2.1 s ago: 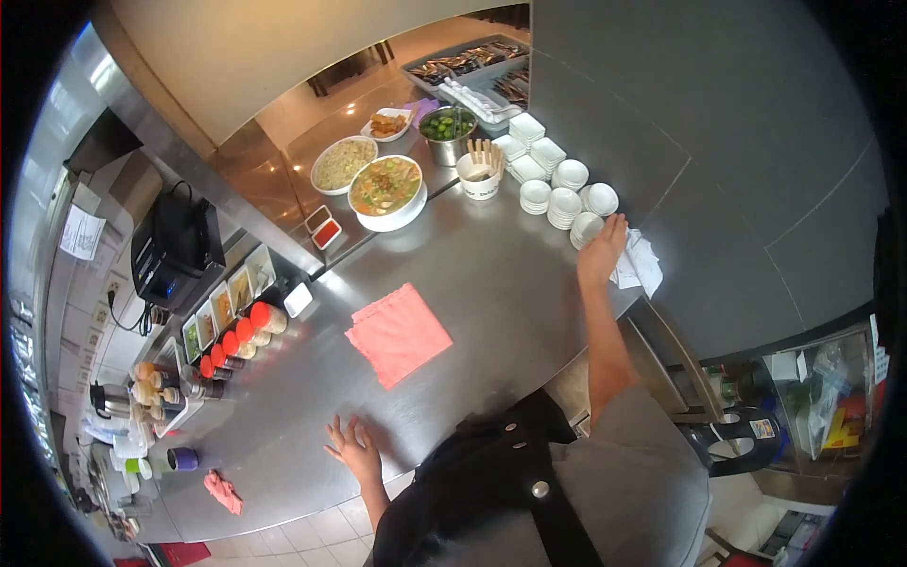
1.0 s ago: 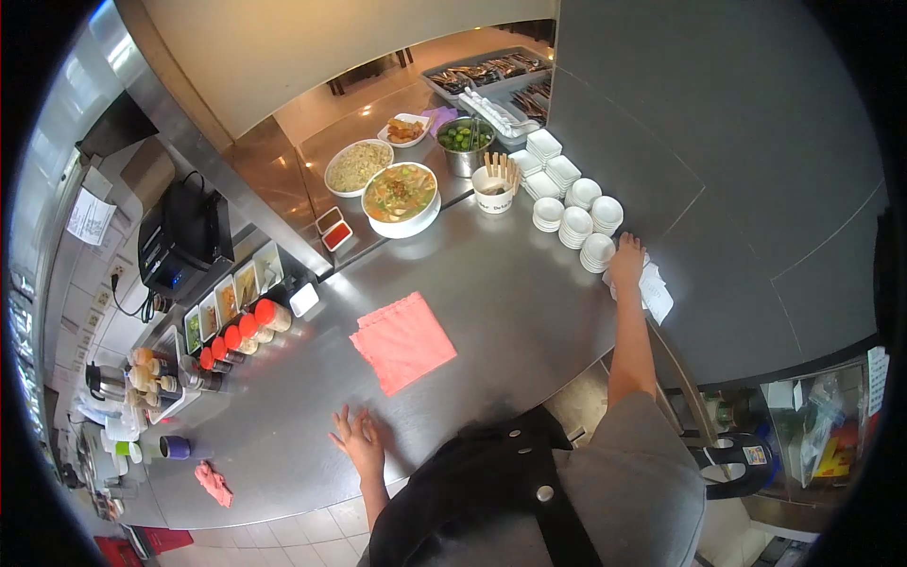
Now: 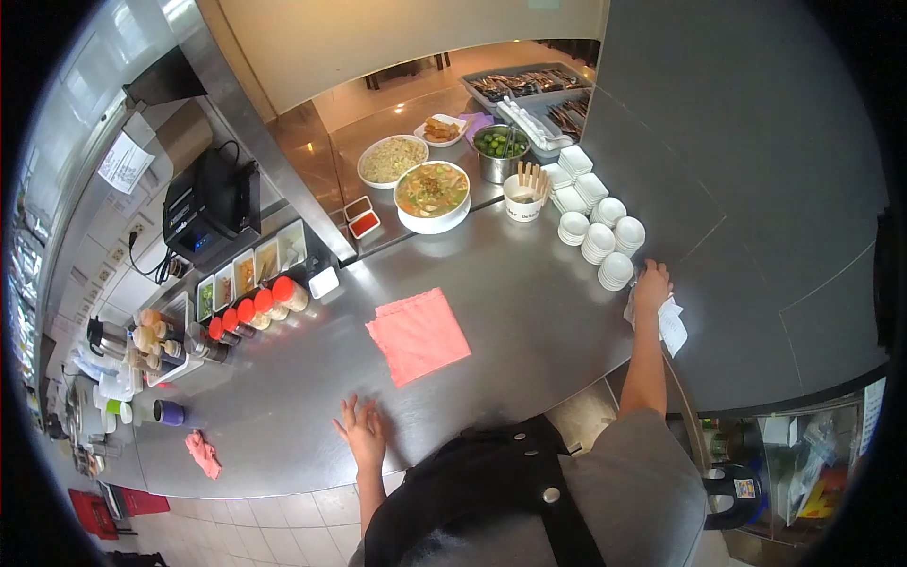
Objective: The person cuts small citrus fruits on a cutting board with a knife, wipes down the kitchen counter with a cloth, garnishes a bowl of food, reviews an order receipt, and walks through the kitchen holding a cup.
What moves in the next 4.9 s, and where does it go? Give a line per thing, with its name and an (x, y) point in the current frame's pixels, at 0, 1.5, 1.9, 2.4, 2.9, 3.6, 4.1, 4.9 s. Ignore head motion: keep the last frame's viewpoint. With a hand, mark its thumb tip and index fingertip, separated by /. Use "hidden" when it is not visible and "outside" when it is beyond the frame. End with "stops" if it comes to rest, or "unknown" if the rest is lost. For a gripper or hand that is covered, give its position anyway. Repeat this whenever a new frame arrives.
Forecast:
folded pink cloth: (419, 336) (286, 396) (433, 348) (485, 277) (481, 288) (474, 303) (474, 304) (474, 374)
left hand: (375, 413)/(372, 400) (303, 370)/(278, 367) (446, 376)/(433, 355) (287, 477)/(274, 488) (272, 483)/(279, 496) (272, 485)/(279, 498) (271, 484)/(280, 496) (272, 482)/(284, 492)
right hand: (645, 266)/(647, 261) (545, 311)/(535, 301) (425, 344)/(417, 331) (457, 288)/(463, 260) unknown

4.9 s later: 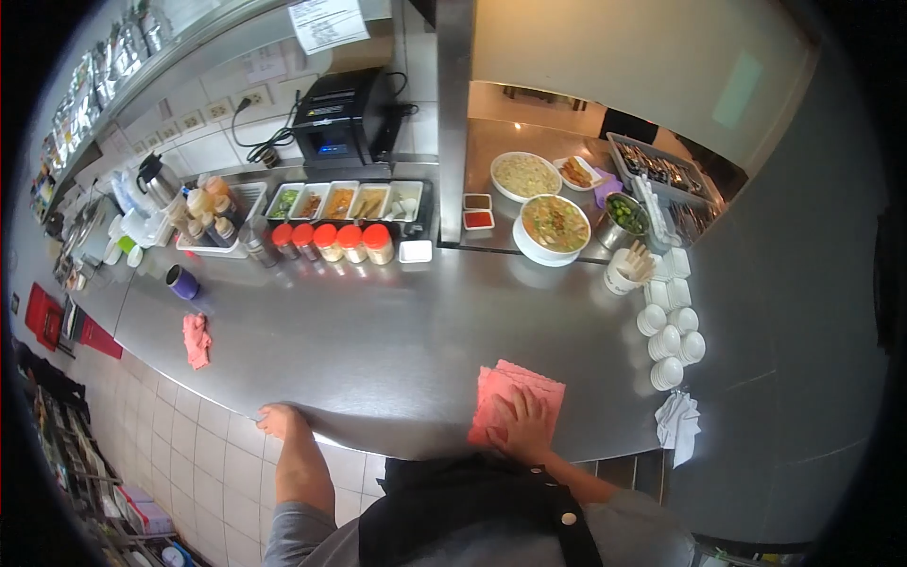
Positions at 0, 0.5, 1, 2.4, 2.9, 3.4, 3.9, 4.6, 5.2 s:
folded pink cloth: (517, 404) (556, 315) (418, 376) (444, 370) (443, 367) (426, 404) (286, 384) (234, 347) (223, 306)
left hand: (258, 406)/(263, 420) (258, 406)/(264, 419) (257, 408)/(260, 420) (258, 408)/(264, 418) (258, 408)/(257, 421) (296, 476)/(303, 481) (285, 494)/(289, 498) (270, 527)/(273, 528) (207, 494)/(211, 496)
right hand: (499, 417)/(510, 384) (530, 307)/(557, 289) (403, 396)/(397, 375) (475, 331)/(444, 322) (427, 358)/(428, 327) (411, 428)/(398, 389) (261, 399)/(252, 365) (214, 352)/(211, 328) (172, 337)/(170, 319)

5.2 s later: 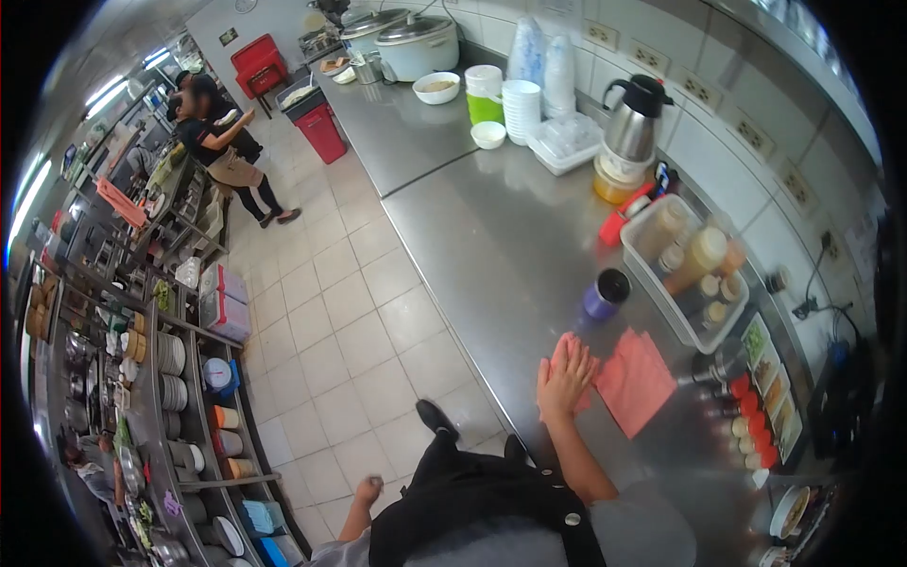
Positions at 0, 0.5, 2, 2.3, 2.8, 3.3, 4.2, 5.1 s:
crumpled pink cloth: (570, 371) (463, 250) hidden hidden hidden hidden hidden hidden
purple metal cup: (605, 293) (605, 293) (348, 92) (304, 108) (250, 104) (254, 98) (258, 73) (248, 70)
left hand: (380, 474)/(381, 473) (321, 394)/(323, 396) (275, 233)/(277, 237) (259, 211)/(261, 215) (236, 220)/(238, 222) (226, 150)/(227, 153) (240, 128)/(241, 131) (243, 110)/(244, 111)
right hand: (547, 357)/(563, 335) (448, 240)/(455, 221) (345, 92)/(365, 87) (300, 112)/(315, 102) (247, 108)/(255, 100) (249, 102)/(258, 95) (256, 77)/(262, 71) (247, 72)/(251, 69)

